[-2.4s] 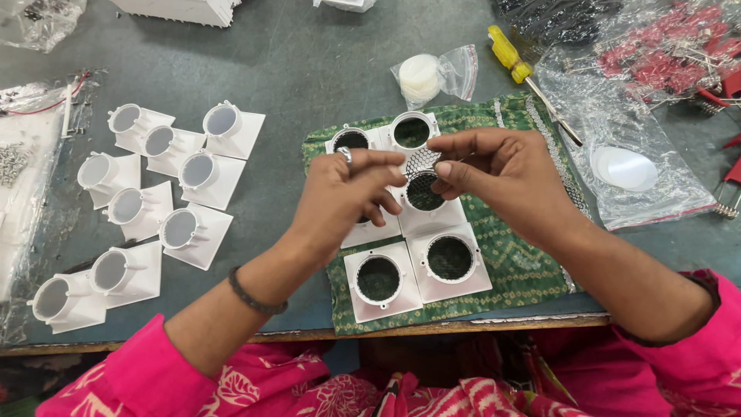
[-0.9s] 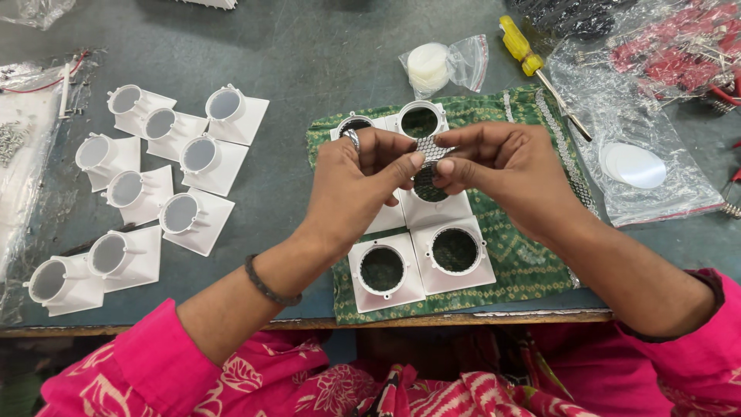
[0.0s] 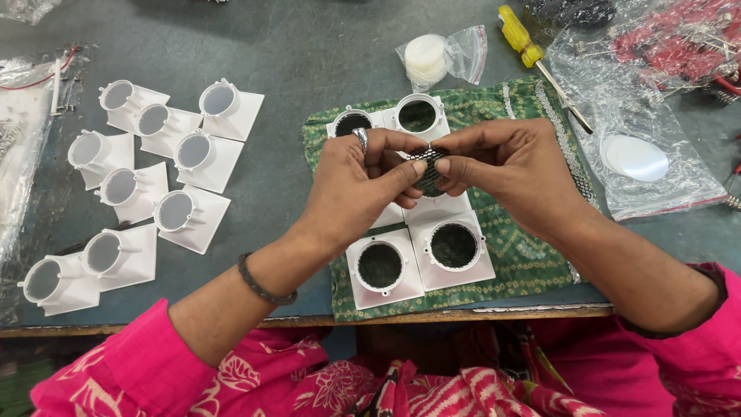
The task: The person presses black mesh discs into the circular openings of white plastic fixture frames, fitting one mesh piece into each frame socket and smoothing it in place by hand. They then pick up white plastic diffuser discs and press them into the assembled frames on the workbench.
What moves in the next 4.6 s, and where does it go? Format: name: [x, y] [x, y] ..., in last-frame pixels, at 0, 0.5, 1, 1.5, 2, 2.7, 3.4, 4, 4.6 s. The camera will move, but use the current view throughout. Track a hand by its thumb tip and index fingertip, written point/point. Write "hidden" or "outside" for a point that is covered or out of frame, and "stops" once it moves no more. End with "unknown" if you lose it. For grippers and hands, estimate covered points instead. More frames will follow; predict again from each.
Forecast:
black honeycomb mesh disc: [427, 166] [428, 151] [431, 142] [430, 142] [433, 137] [431, 152] [429, 149] [436, 154] [432, 143]
left hand: [417, 165]/[425, 148] [408, 152]/[417, 134] [410, 149]/[414, 145] [409, 151]/[414, 146] [411, 148]/[415, 155] [409, 148]/[416, 155] [411, 155]/[411, 161] [420, 156]/[424, 168] [412, 154]/[424, 149]
right hand: [446, 164]/[436, 147] [449, 158]/[440, 138] [457, 149]/[445, 127] [460, 146]/[447, 137] [473, 129]/[455, 137] [457, 155]/[449, 140] [458, 152]/[449, 136] [458, 145]/[448, 140] [462, 141]/[451, 140]

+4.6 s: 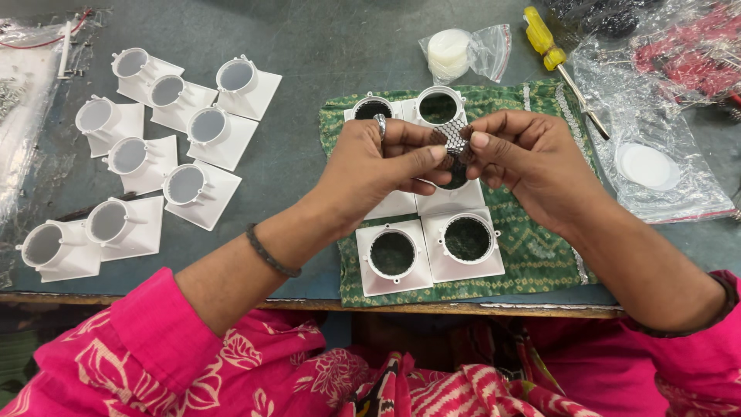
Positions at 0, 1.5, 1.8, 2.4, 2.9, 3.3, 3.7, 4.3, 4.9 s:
black honeycomb mesh disc: [453, 138] [343, 60] [345, 99] [352, 135] [390, 83] [407, 101] [407, 112] [384, 93] [408, 108]
left hand: [434, 146]/[444, 143] outside outside outside [366, 33]/[398, 50] [394, 83]/[395, 92] [399, 97]/[400, 105] [381, 96]/[365, 123] [405, 107]/[385, 134]
right hand: [482, 138]/[470, 137] [362, 151]/[352, 52] [342, 207]/[335, 116] [361, 140]/[343, 101] [404, 76]/[400, 66] [447, 86]/[428, 86] [432, 106]/[422, 108] [443, 88]/[441, 99] [432, 109]/[434, 112]

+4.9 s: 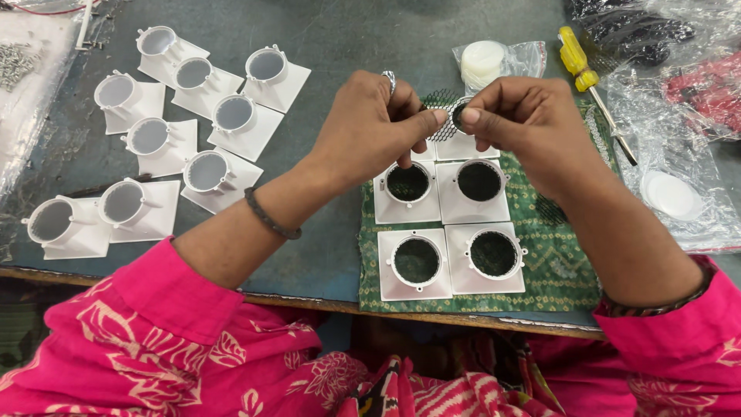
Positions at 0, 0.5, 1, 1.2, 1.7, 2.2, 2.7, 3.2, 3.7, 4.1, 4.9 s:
black honeycomb mesh disc: [445, 115] [435, 110] [443, 107] [446, 108] [440, 119] [483, 98] [473, 110] [468, 109] [468, 113] stops
left hand: [444, 114]/[419, 139] [432, 99]/[417, 126] [412, 58]/[420, 104] [428, 101]/[424, 108] [428, 102]/[427, 113] [390, 74]/[392, 88] [395, 93]/[396, 103] [393, 96]/[394, 105] [402, 103]/[403, 107] [413, 113]/[411, 113] [465, 171]/[451, 118]
right hand: [468, 118]/[468, 121] [515, 76]/[510, 79] [470, 115]/[467, 119] [471, 118]/[468, 121] [481, 113]/[479, 86] [502, 93]/[492, 73] [492, 104]/[486, 89] [486, 104]/[483, 90] [474, 111]/[484, 93] [471, 114]/[480, 94] [488, 107]/[477, 93]

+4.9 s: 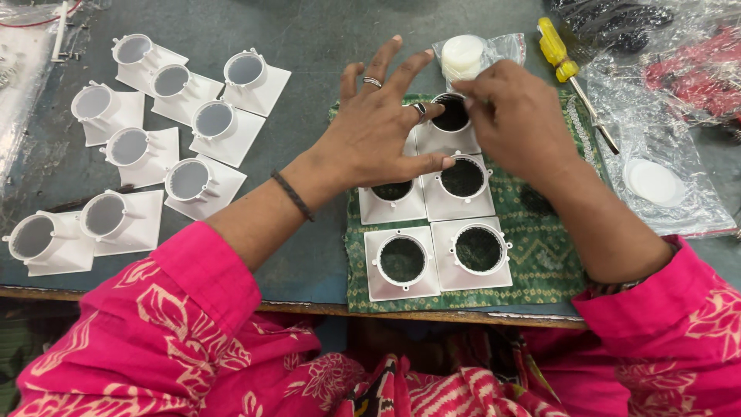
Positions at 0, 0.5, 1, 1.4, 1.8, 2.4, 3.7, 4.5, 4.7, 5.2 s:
left hand: [449, 167]/[434, 115] [447, 165]/[435, 109] [446, 162]/[438, 105] [450, 162]/[437, 112] [454, 160]/[436, 108] [456, 161]/[445, 101] [454, 139]/[451, 98] [412, 106]/[425, 78] [421, 140]/[430, 95] [427, 151]/[428, 108]
right hand: [470, 102]/[457, 89] [490, 107]/[454, 98] [490, 109]/[455, 101] [508, 97]/[470, 94] [505, 113]/[466, 104] [507, 118]/[468, 97] [478, 132]/[458, 111] [466, 109]/[464, 88] [473, 94]/[469, 82] [462, 107]/[459, 99]

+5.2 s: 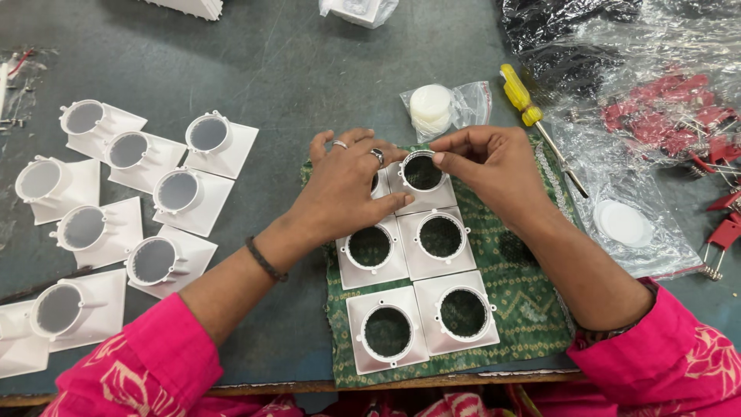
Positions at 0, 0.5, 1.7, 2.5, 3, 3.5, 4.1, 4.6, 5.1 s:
left hand: [406, 205]/[404, 159] [407, 203]/[401, 159] [403, 201]/[395, 162] [406, 199]/[396, 160] [407, 202]/[396, 162] [405, 202]/[393, 162] [407, 203]/[408, 156] [407, 201]/[408, 178] [417, 201]/[410, 179]
right hand: [438, 159]/[433, 149] [434, 162]/[433, 151] [428, 157]/[425, 152] [427, 159]/[429, 151] [423, 162]/[425, 154] [425, 159]/[424, 152] [425, 164]/[423, 153] [423, 164]/[423, 153] [495, 165]/[449, 166]

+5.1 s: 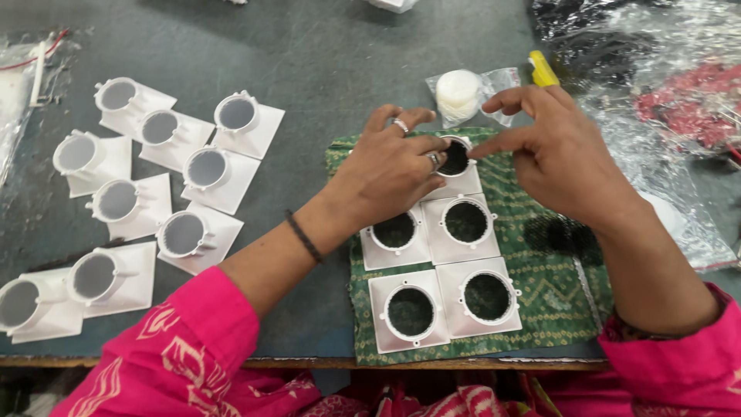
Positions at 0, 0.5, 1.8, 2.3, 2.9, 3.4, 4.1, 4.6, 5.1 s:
left hand: [441, 186]/[434, 164] [424, 148]/[429, 115] [437, 207]/[437, 161] [432, 176]/[438, 162] [438, 164]/[440, 151] [435, 129]/[439, 114] [407, 159]/[425, 136] [410, 163]/[427, 137] [414, 168]/[430, 141]
right hand: [523, 152]/[476, 151] [517, 163]/[468, 163] [510, 176]/[463, 155] [489, 163]/[456, 146] [453, 179]/[452, 153] [456, 150]/[459, 136] [458, 145]/[451, 129] [454, 146]/[455, 133] [446, 154]/[451, 138]

